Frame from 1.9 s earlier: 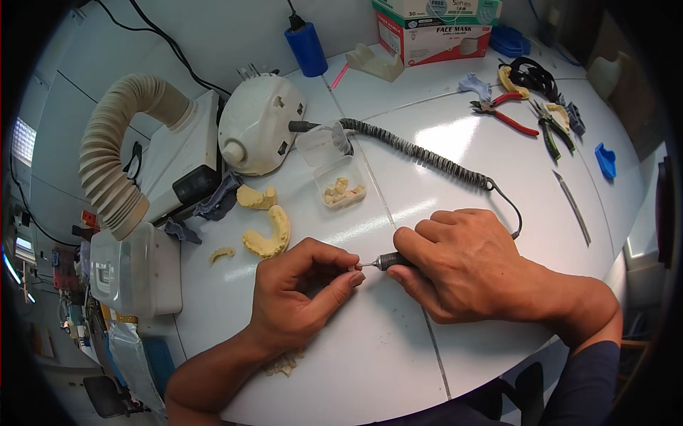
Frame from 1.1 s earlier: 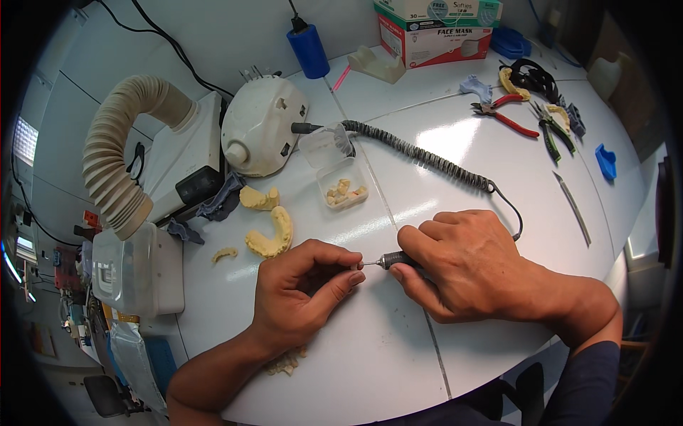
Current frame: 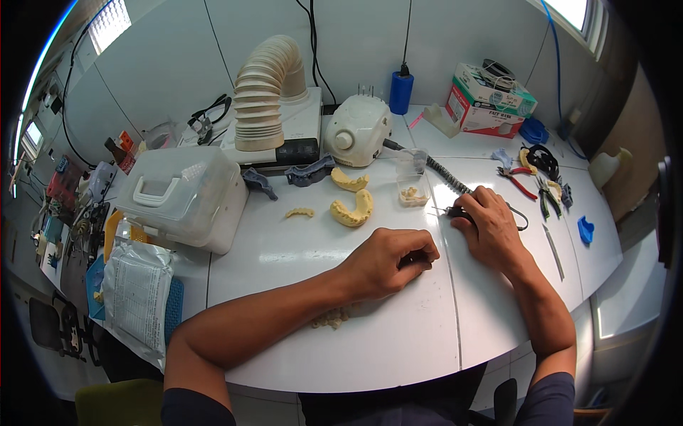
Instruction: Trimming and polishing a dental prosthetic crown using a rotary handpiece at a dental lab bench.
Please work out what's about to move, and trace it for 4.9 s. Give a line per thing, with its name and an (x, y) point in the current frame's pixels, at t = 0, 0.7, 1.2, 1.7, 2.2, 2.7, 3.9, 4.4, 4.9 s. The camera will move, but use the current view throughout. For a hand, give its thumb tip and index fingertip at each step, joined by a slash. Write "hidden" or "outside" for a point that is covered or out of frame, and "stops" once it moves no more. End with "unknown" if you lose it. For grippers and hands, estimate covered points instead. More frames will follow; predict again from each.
dark rotary handpiece with coiled cord: (461, 212) (461, 214) (479, 213) stops
yellow horseshoe-shaped dental arch model: (354, 214) (354, 214) (354, 214) (354, 214) (354, 214) (355, 212) (409, 276) stops
left hand: (426, 269)/(433, 259) (421, 263)/(424, 256) (409, 259)/(410, 247) (390, 262)/(395, 238) (345, 189)/(339, 177) (334, 235)/(340, 206) (388, 294)/(404, 275) stops
right hand: (454, 222)/(459, 208) (450, 226)/(452, 202) (431, 260)/(424, 252) (423, 271)/(420, 264) (419, 256)/(422, 248) (429, 261)/(433, 255) (422, 287)/(437, 264) (442, 256)/(440, 243) (434, 265)/(436, 247)

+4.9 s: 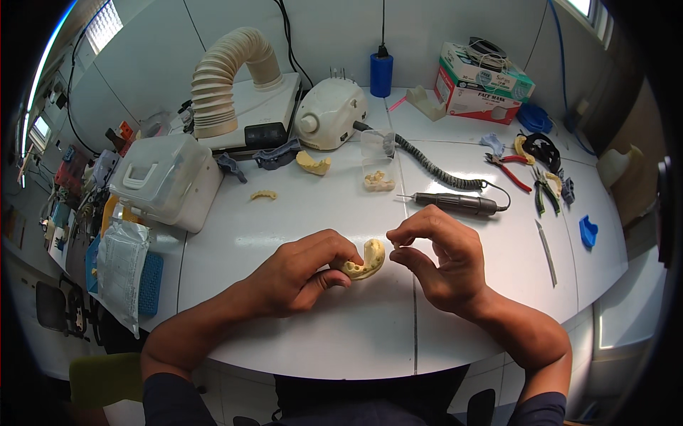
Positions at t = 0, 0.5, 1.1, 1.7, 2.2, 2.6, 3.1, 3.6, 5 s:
small tooth-colored dental crown: (396, 246) (366, 264) (362, 265) hidden hidden hidden hidden hidden (374, 267)
yellow horseshoe-shaped dental arch model: (365, 264) (361, 271) (357, 271) (358, 270) (357, 275) (361, 273) (350, 274) (361, 275) (360, 272)
left hand: (348, 282)/(355, 263) (354, 290)/(359, 264) (352, 293)/(355, 258) (353, 287)/(354, 253) (349, 277)/(353, 257) (348, 279)/(351, 255) (356, 301)/(358, 263) (348, 297)/(360, 265) (345, 281)/(350, 252)
right hand: (392, 256)/(390, 236) (377, 280)/(374, 261) (375, 281)/(369, 263) (383, 275)/(379, 267) (379, 284)/(376, 268) (373, 291)/(371, 263) (375, 289)/(373, 269) (388, 270)/(392, 252) (381, 290)/(377, 265)

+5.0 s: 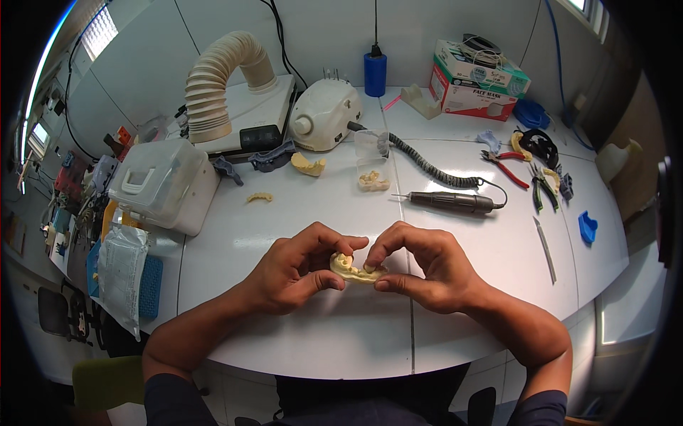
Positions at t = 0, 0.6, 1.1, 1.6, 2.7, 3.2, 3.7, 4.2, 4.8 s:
small tooth-colored dental crown: (369, 267) hidden hidden hidden hidden hidden hidden (382, 245) (368, 272)
yellow horseshoe-shaped dental arch model: (355, 272) (354, 275) (355, 278) (352, 280) (354, 277) (351, 280) (315, 216) (314, 213) (311, 203)
left hand: (341, 281)/(345, 252) (343, 292)/(349, 256) (335, 292)/(344, 264) (336, 294)/(344, 265) (335, 289)/(341, 256) (338, 296)/(345, 263) (304, 236)/(302, 213) (306, 235)/(298, 213) (350, 273)/(348, 256)
right hand: (377, 289)/(373, 265) (379, 282)/(378, 269) (384, 276)/(384, 265) (381, 289)/(380, 280) (377, 296)/(371, 272) (382, 289)/(377, 280) (389, 244)/(379, 237) (385, 246)/(375, 239) (373, 278)/(373, 266)

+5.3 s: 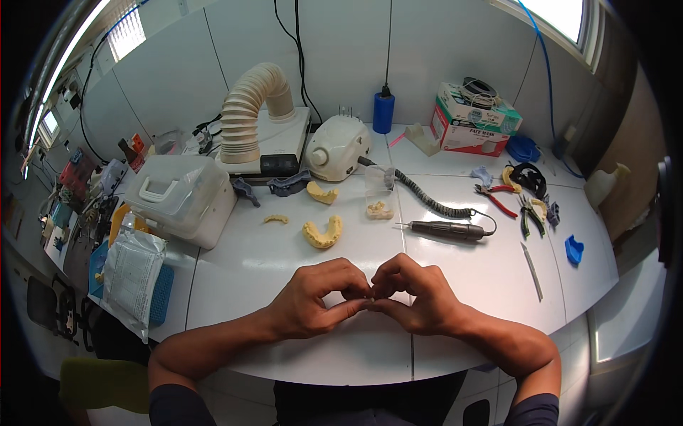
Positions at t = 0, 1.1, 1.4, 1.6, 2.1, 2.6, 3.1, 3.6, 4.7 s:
dark rotary handpiece with coiled cord: (447, 230) (429, 227) (424, 222) (429, 222) (423, 260) (420, 261) stops
small tooth-colored dental crown: (370, 300) hidden hidden hidden (375, 247) (382, 261) stops
left hand: (360, 307)/(365, 296) (359, 261)/(366, 255) (381, 254)/(385, 246) (383, 255)/(384, 246) (375, 254)/(378, 244) (378, 265)/(381, 258) (383, 271)/(384, 260) stops
right hand: (372, 306)/(379, 279) (421, 235)/(426, 216) (420, 230)/(427, 218) (426, 231)/(431, 220) (413, 269)/(426, 261) (411, 273)/(430, 268) stops

